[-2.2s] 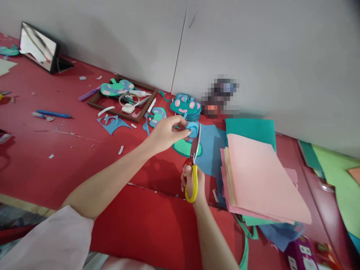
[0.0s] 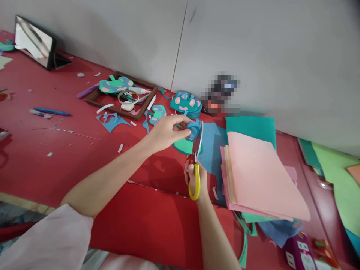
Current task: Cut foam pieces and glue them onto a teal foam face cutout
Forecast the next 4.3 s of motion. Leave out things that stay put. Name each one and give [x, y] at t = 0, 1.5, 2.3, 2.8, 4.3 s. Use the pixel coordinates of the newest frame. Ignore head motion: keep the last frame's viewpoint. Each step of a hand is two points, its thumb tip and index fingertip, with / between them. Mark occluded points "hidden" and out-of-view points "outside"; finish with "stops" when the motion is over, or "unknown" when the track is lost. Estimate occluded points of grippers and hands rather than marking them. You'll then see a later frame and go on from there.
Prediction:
scissors with yellow and red handles: [195, 157] [218, 153] [230, 158] [221, 156] [196, 157]
small blue foam piece: [193, 130] [193, 158] [199, 155] [198, 149] [194, 126]
left hand: [191, 131]/[195, 127] [192, 158]/[194, 156] [197, 158]/[196, 152] [199, 150]/[197, 146] [194, 128]/[192, 128]
right hand: [188, 164]/[187, 169] [198, 156]/[200, 157] [205, 155]/[211, 157] [199, 156]/[204, 158] [189, 166]/[184, 164]

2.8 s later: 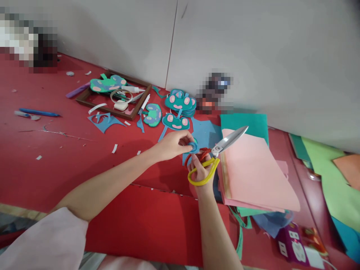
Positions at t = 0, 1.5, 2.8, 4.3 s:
scissors with yellow and red handles: [215, 153] [190, 155] stops
small blue foam piece: [193, 147] [188, 125] [189, 127] [189, 127]
left hand: [194, 148]/[192, 144] [187, 126]/[185, 126] [187, 129]/[186, 128] [187, 129]/[186, 129]
right hand: [194, 154]/[199, 156] [184, 164]/[179, 162] [186, 163]/[183, 163] [186, 162]/[183, 163]

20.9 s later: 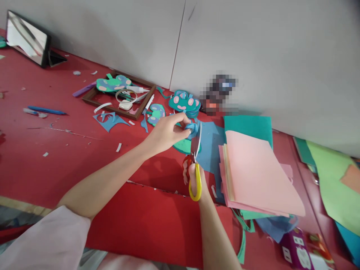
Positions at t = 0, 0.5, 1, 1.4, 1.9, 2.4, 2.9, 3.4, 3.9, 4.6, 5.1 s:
scissors with yellow and red handles: [195, 159] [195, 158] [199, 157] [209, 153] [228, 127] [235, 128] [229, 129] [215, 130] [225, 128] [229, 130] [213, 143]
small blue foam piece: [192, 130] [192, 129] [191, 127] [191, 129] [196, 132] [199, 133] [195, 128] [192, 136] [196, 135] [199, 132] [192, 125]
left hand: [190, 131]/[186, 129] [190, 131]/[187, 129] [191, 129]/[188, 127] [193, 132]/[190, 129] [191, 131]/[194, 133] [195, 133]/[194, 133] [193, 128]/[190, 129] [192, 136]/[192, 133] [192, 136]/[190, 135] [196, 136]/[196, 133] [190, 125]/[188, 126]
right hand: [189, 164]/[184, 169] [188, 164]/[186, 171] [190, 160]/[190, 167] [193, 157]/[195, 163] [202, 127]/[205, 130] [205, 133]/[214, 134] [199, 133]/[208, 134] [192, 141]/[200, 139] [201, 134]/[209, 135] [203, 135]/[213, 137] [202, 143]/[198, 151]

